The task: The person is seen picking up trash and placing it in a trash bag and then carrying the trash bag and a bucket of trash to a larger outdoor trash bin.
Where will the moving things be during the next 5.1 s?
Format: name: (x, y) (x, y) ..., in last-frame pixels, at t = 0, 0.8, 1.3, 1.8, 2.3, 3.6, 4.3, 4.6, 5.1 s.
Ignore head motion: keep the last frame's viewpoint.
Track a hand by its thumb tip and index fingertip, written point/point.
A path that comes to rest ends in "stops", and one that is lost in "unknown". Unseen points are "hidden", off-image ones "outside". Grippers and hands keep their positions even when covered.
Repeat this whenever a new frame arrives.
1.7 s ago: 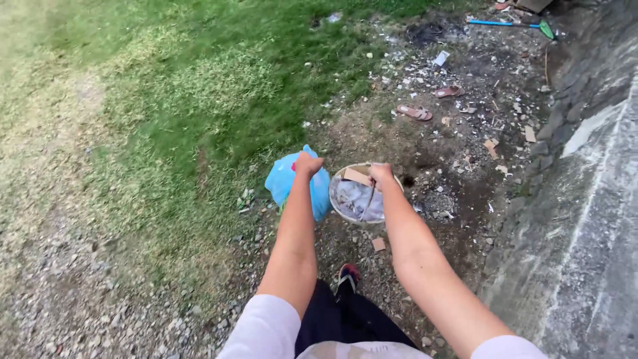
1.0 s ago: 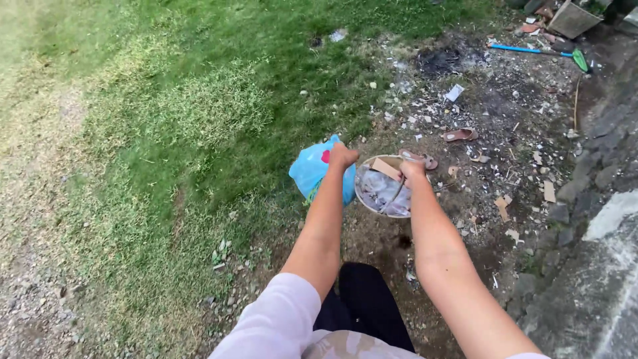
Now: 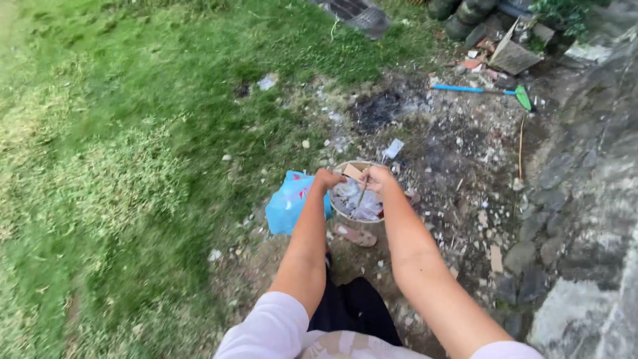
blue plastic trash bag: (293, 204) (342, 156) (340, 154) (324, 88) (328, 73) (340, 116) (360, 77) (365, 44) (384, 30)
beige bucket of trash: (359, 192) (388, 142) (389, 134) (369, 76) (365, 57) (373, 110) (400, 56) (411, 24) (431, 12)
clear plastic wrapper: (393, 149) (393, 149) (393, 149) (393, 149) (393, 149) (398, 152) (424, 16) outside hidden
left hand: (349, 182)/(339, 183) (384, 134)/(380, 138) (379, 122)/(374, 126) (352, 63)/(349, 69) (354, 50)/(353, 54) (364, 105)/(362, 109) (388, 45)/(387, 50) (406, 6)/(403, 12) outside
right hand: (364, 173)/(362, 171) (384, 121)/(380, 119) (420, 107)/(417, 110) (420, 115)/(418, 117) (403, 149)/(402, 151) (397, 157)/(397, 157) (421, 37)/(419, 38) (412, 37)/(413, 38) (425, 38)/(417, 43)

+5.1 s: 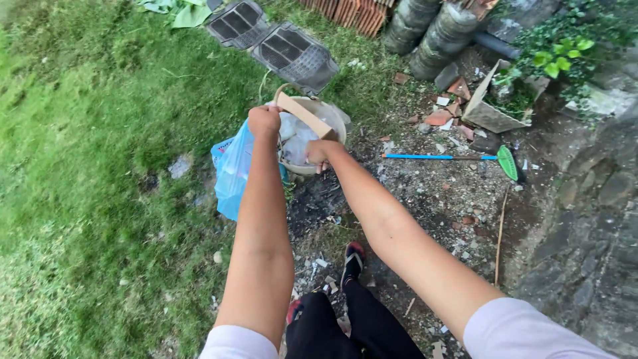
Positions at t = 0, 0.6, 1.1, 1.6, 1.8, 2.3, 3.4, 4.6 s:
blue plastic trash bag: (237, 175) (284, 119) (287, 96) (291, 103) (302, 102) (324, 57) (302, 8) outside
beige bucket of trash: (310, 136) (347, 84) (344, 63) (343, 74) (350, 73) (367, 27) outside outside
left hand: (276, 104)/(278, 110) (321, 54)/(315, 64) (324, 48)/(324, 55) (323, 48)/(320, 55) (329, 48)/(324, 56) (353, 17)/(348, 22) outside outside
right hand: (312, 161)/(305, 164) (379, 91)/(370, 91) (389, 95)/(384, 93) (402, 75)/(398, 73) (400, 61)/(396, 61) (415, 20)/(412, 23) outside outside

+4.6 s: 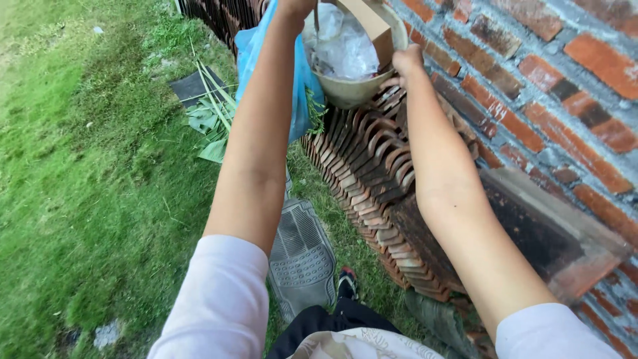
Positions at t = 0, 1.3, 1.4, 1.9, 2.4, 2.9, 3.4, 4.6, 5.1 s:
blue plastic trash bag: (271, 80) (252, 78) (251, 78) (296, 90) (290, 93) (288, 97) (274, 96) (249, 57) (233, 41)
beige bucket of trash: (354, 52) (403, 60) (403, 59) (388, 57) (389, 63) (375, 61) (383, 65) stops
right hand: (396, 55)/(394, 45) (449, 62)/(458, 64) (453, 61)/(459, 64) (427, 66)/(426, 68) (427, 71)/(447, 77) (412, 37)/(427, 18) (331, 31)/(335, 11) (285, 21)/(293, 9) (277, 3)/outside

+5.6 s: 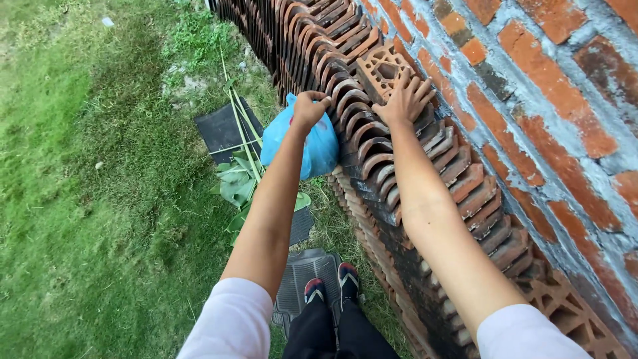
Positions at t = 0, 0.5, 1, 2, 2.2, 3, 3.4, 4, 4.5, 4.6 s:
blue plastic trash bag: (301, 143) (304, 149) (303, 156) (352, 267) (341, 260) (353, 261) (366, 269) (374, 324) outside (381, 352)
perforated clay brick: (388, 74) (396, 82) (445, 133) (480, 203) (483, 206) (478, 203) (481, 216) stops
left hand: (329, 100)/(323, 98) (326, 101)/(320, 100) (365, 108)/(357, 104) (395, 208)/(382, 199) (390, 209)/(377, 199) (400, 208)/(389, 197) (407, 221)/(395, 209) (428, 284)/(415, 265) (438, 301)/(424, 282) (447, 304)/(432, 285)
right hand: (371, 109)/(411, 68) (379, 112)/(419, 78) (420, 155)/(477, 120) (445, 205)/(496, 177) (447, 208)/(499, 182) (436, 221)/(477, 182) (438, 226)/(478, 190) (516, 277)/(552, 244) (589, 282)/(600, 269) (606, 278)/(611, 267)

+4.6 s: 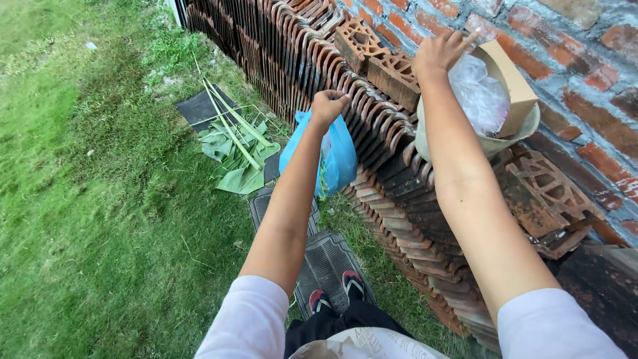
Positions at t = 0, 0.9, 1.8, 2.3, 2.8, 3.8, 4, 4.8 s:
blue plastic trash bag: (321, 157) (312, 153) (183, 197) (172, 195) (138, 161) (20, 133) outside outside
beige bucket of trash: (480, 105) (449, 96) (253, 146) (212, 139) (175, 119) (56, 95) (36, 93) outside
left hand: (348, 97)/(342, 96) (339, 77)/(329, 76) (204, 136)/(197, 136) (150, 162)/(151, 165) (120, 132)/(120, 135) (11, 107)/(12, 109) outside outside
right hand: (427, 56)/(432, 54) outside (245, 89)/(256, 91) (197, 118)/(201, 121) (158, 98)/(161, 99) (43, 82)/(46, 83) (21, 76)/(24, 78) outside

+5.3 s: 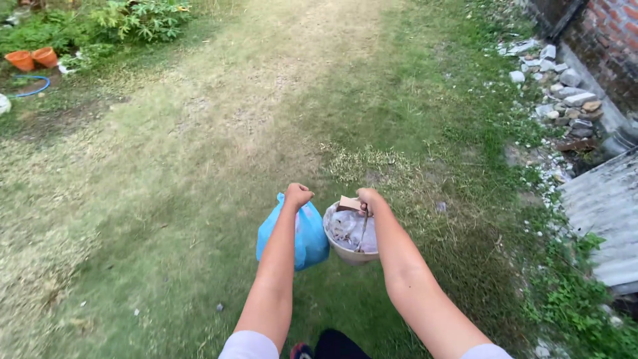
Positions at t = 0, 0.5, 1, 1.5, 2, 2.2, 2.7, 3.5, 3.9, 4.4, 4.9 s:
blue plastic trash bag: (292, 235) (275, 175) (270, 138) (251, 97) (249, 78) (250, 70) (251, 46) (271, 33) (280, 20) (282, 11) (286, 1)
beige bucket of trash: (354, 231) (328, 182) (309, 132) (294, 103) (285, 82) (282, 74) (280, 60) (296, 38) (301, 27) (304, 17) (308, 1)
left hand: (313, 194)/(309, 192) (290, 146)/(287, 145) (274, 114)/(272, 115) (266, 85)/(265, 85) (261, 63)/(260, 63) (264, 56)/(263, 57) (266, 38)/(266, 38) (282, 24)/(282, 25) (293, 11)/(293, 12) (293, 2)/(293, 2) outside
right hand: (357, 191)/(357, 197) (333, 151)/(332, 154) (310, 109)/(311, 113) (297, 85)/(297, 87) (288, 67)/(288, 68) (287, 59)/(287, 60) (288, 47)/(288, 48) (300, 28)/(299, 29) (308, 15)/(307, 16) (310, 7)/(310, 7) outside

